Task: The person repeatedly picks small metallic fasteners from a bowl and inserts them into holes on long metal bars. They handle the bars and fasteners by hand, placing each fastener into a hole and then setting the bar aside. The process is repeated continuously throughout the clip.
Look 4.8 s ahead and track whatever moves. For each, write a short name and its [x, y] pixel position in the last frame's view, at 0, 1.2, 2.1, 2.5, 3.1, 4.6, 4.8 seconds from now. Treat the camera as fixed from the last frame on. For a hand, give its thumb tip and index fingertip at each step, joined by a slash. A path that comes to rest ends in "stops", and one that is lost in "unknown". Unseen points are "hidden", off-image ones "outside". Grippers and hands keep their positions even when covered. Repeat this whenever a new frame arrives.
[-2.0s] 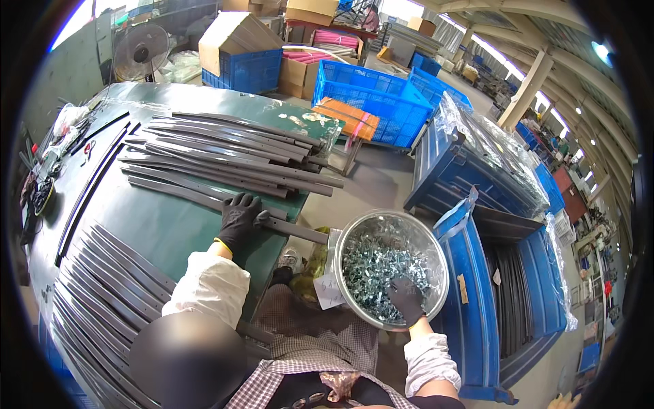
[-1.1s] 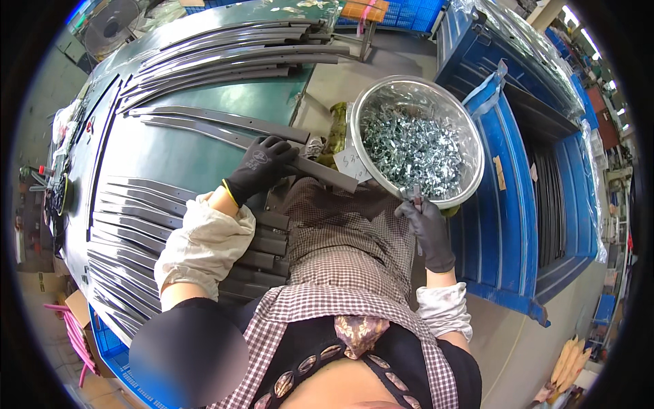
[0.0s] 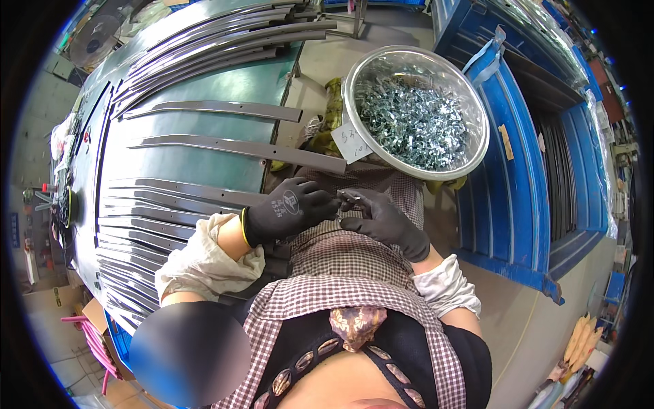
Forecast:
long curved dark metal bar: [237, 146] [239, 148] [234, 151] [218, 141] [182, 180] stops
small slim metal insertion tool: [349, 199] [357, 173] [345, 179] hidden hidden [353, 191] [342, 197]
left hand: [324, 216]/[338, 205] [310, 177]/[315, 154] [308, 176]/[313, 156] [285, 150]/[286, 135] [246, 139]/[242, 123] [326, 215]/[342, 196] [324, 215]/[340, 203]
right hand: [340, 222]/[338, 194] [370, 183]/[373, 183] [349, 185]/[354, 181] [399, 150]/[405, 142] [394, 145]/[399, 134] [334, 211]/[338, 184] [333, 229]/[327, 206]

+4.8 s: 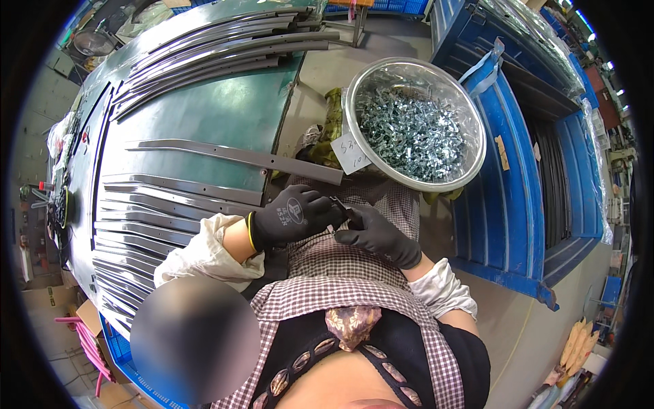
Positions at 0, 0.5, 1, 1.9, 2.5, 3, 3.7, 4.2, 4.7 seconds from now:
long curved dark metal bar: [240, 155] [240, 155] [240, 155] [237, 154] [236, 155] [222, 154] hidden hidden [197, 179]
long curved dark metal bar: hidden hidden hidden hidden hidden [195, 79] [195, 79] [226, 79] [222, 114]
long curved dark metal bar: hidden hidden hidden hidden hidden hidden hidden [237, 64] [233, 93]
small slim metal insertion tool: [342, 208] [354, 191] [353, 188] [345, 177] [347, 190] hidden hidden hidden hidden
left hand: [324, 225]/[340, 213] [337, 209]/[350, 197] [335, 206]/[342, 193] [308, 187]/[312, 166] [309, 184]/[313, 163] [299, 171]/[305, 153] [235, 106]/[228, 89] [261, 83]/[256, 56] [273, 128]/[264, 104]
right hand: [333, 239]/[326, 217] [338, 228]/[328, 210] [339, 220]/[334, 205] [339, 185]/[340, 179] [353, 198]/[361, 197] [382, 177]/[388, 178] [419, 151]/[419, 147] [406, 150]/[410, 143] [407, 141]/[406, 131]

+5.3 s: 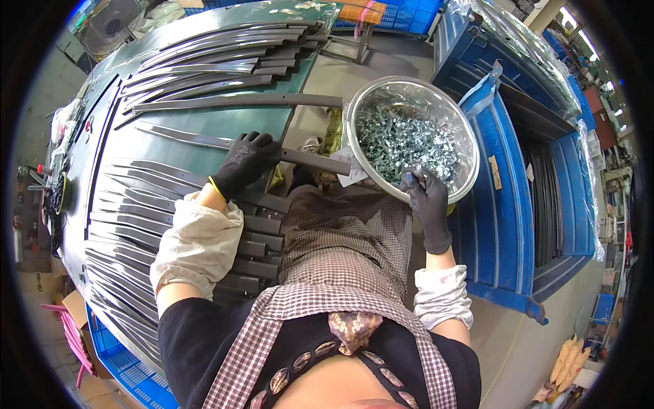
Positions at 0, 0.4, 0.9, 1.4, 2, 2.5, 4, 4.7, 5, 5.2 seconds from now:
long curved dark metal bar: [240, 146] [235, 154] [232, 152] [245, 155] [245, 155] [245, 155] [239, 155] [235, 155] [234, 157] [219, 160]
small slim metal insertion tool: [419, 178] [405, 193] [382, 207] [347, 218] [331, 218] [332, 217] [344, 189] [335, 194] [348, 196] hidden
left hand: [274, 160]/[279, 149] [270, 167]/[272, 158] [256, 167]/[262, 158] [331, 232]/[331, 225] [315, 230]/[315, 226] [316, 224]/[316, 220] [303, 193]/[311, 173] [301, 189]/[310, 171] [306, 188]/[315, 170] [304, 185]/[315, 166]
right hand: [407, 175]/[402, 173] [391, 203]/[388, 192] [366, 212]/[365, 189] [336, 231]/[332, 199] [331, 246]/[334, 211] [330, 239]/[335, 205] [338, 192]/[336, 181] [343, 201]/[342, 191] [362, 201]/[360, 192] [389, 201]/[389, 194]

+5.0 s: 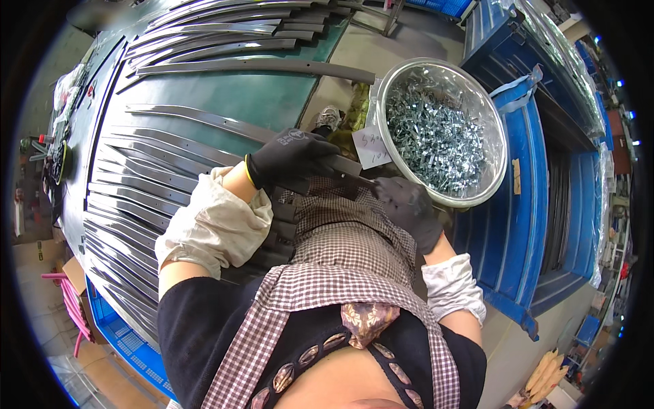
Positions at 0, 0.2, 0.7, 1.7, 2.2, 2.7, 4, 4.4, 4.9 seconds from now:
long curved dark metal bar: [245, 130] [228, 132] [181, 167] [186, 164] [171, 162] [163, 151] [194, 154] stops
long curved dark metal bar: [255, 64] [255, 64] [255, 64] [255, 64] [255, 64] [255, 64] [231, 100] [230, 120] [241, 122]
small slim metal insertion tool: [368, 182] hidden hidden hidden hidden hidden [437, 140] [396, 160] [353, 172]
left hand: [324, 169]/[335, 149] [322, 165]/[336, 146] [297, 215]/[303, 198] [251, 150]/[240, 152] [248, 151]/[234, 151] [257, 142]/[243, 134] [286, 118]/[292, 102] [291, 137]/[304, 121] [330, 201]/[350, 182]
right hand: [383, 190]/[382, 180] [410, 193]/[411, 185] [403, 208]/[405, 200] [412, 282]/[417, 272] [436, 243]/[437, 229] [451, 161]/[467, 140] [421, 155]/[418, 152] [382, 175]/[378, 174] [339, 202]/[339, 181]

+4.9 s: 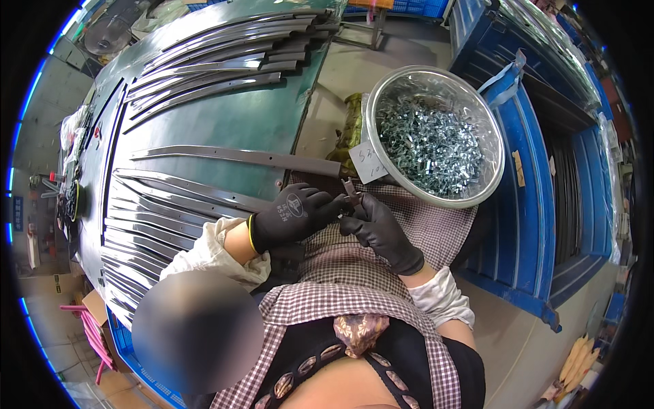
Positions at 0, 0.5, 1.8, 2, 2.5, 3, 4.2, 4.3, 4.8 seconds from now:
long curved dark metal bar: [240, 156] [240, 156] [243, 157] [241, 157] [236, 160] [198, 206] [201, 176] stops
small slim metal insertion tool: [350, 191] [343, 191] [358, 187] [356, 192] [361, 189] hidden [374, 187] [351, 189] [352, 196]
left hand: [332, 221]/[348, 201] [322, 220]/[346, 208] [310, 188]/[325, 165] [313, 189]/[326, 165] [310, 187]/[326, 167] [282, 245]/[305, 226] [341, 211]/[352, 188] [342, 219]/[356, 201] [332, 220]/[350, 212]
right hand: [341, 221]/[339, 201] [342, 229]/[337, 205] [372, 195]/[373, 192] [369, 198]/[372, 196] [381, 191]/[383, 189] [428, 168]/[434, 151] [377, 198]/[376, 198] [352, 212]/[350, 210] [354, 229]/[349, 202]

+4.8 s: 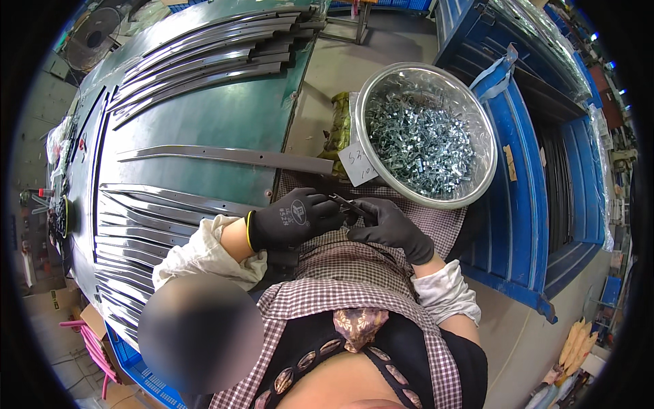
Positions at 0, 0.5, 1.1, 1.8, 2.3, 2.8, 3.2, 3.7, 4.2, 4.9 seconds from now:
long curved dark metal bar: [227, 154] [226, 153] [229, 162] [226, 162] [208, 208] hidden hidden hidden hidden hidden
long curved dark metal bar: [196, 84] [196, 84] [196, 84] [196, 84] [196, 84] [192, 86] [202, 98] [202, 116] stops
small slim metal insertion tool: [344, 202] [350, 182] [351, 183] [344, 191] hidden hidden hidden hidden hidden hidden
left hand: [324, 228]/[343, 219] [308, 179]/[317, 153] [307, 192]/[318, 171] [309, 190]/[319, 171] [300, 232]/[314, 206] [249, 83]/[248, 66] [263, 102]/[256, 95] [343, 178]/[350, 156] [127, 173]/[124, 170] [247, 125]/[243, 115]
right hand: [347, 236]/[342, 209] [348, 203]/[353, 181] [344, 190]/[346, 183] [356, 201]/[358, 197] [411, 164]/[420, 148] [414, 163]/[420, 151] [417, 159]/[422, 158] [374, 155]/[373, 151] [391, 153]/[398, 136] [425, 157]/[428, 149]

